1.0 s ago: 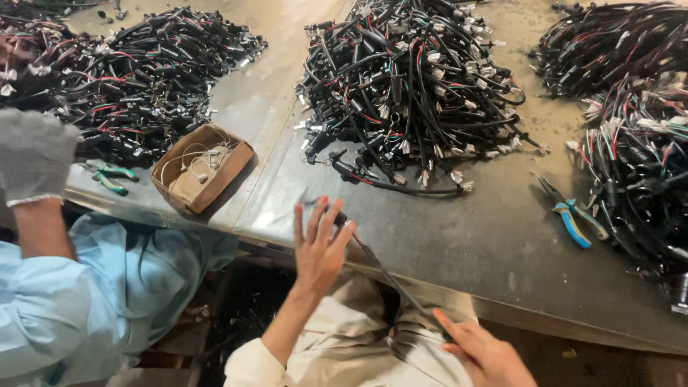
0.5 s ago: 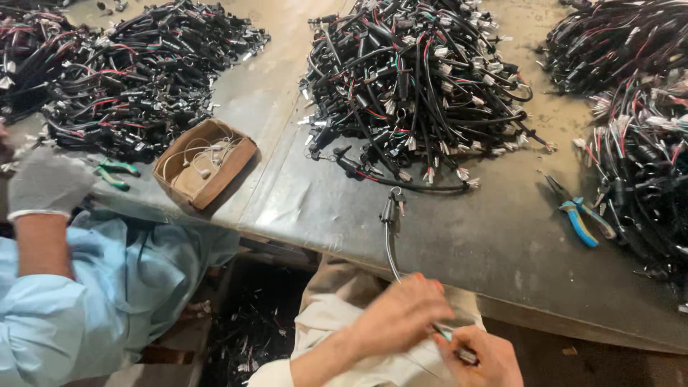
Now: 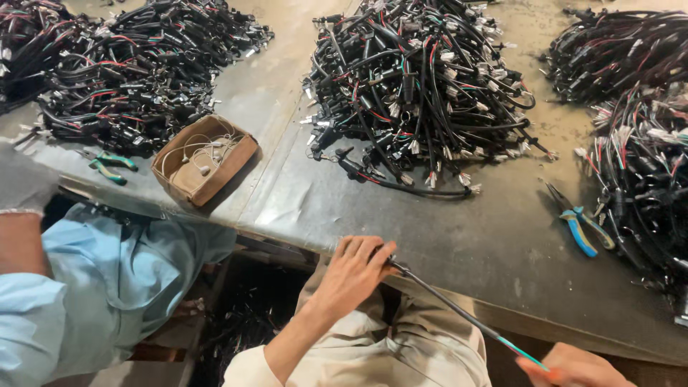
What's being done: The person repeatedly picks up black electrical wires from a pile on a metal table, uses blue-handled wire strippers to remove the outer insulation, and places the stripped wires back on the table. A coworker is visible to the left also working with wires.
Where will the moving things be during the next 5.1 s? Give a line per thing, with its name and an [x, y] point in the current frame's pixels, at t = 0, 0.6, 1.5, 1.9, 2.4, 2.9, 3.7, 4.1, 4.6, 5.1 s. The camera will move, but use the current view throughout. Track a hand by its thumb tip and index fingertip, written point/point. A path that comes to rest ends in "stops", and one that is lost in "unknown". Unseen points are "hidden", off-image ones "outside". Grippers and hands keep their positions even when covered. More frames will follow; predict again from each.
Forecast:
black cable with red and green leads: [446, 302] [513, 330] hidden hidden [505, 282] [473, 331] [467, 274] [452, 243] [444, 280] [452, 303]
blue-handled pliers: [574, 218] [574, 218] [574, 218] [574, 218] [574, 218] [574, 218] [570, 218] [537, 273] [417, 348] [430, 335]
left hand: [391, 274]/[393, 245] [430, 351]/[440, 343] [426, 334]/[423, 323] [430, 339]/[422, 326] [411, 299]/[408, 285] [433, 325]/[436, 302] [415, 319]/[404, 295] [413, 298]/[405, 273] [391, 315]/[390, 302] [399, 344]/[397, 324]
right hand: [535, 370]/[540, 354] [462, 334]/[459, 326] unknown

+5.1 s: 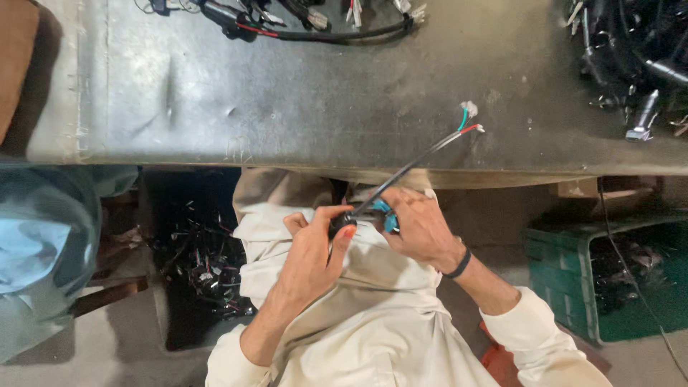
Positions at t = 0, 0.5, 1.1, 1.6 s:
black cable with red and green leads: [403, 171] [392, 141] [422, 198] [393, 158]
blue-handled pliers: [384, 216] [373, 221] [389, 229] [383, 232]
left hand: [352, 231]/[346, 210] [344, 216]/[329, 196] [366, 261]/[357, 237] [356, 223]/[340, 205]
right hand: [377, 223]/[377, 202] [364, 230]/[368, 216] [373, 229]/[381, 215] [380, 241]/[384, 222]

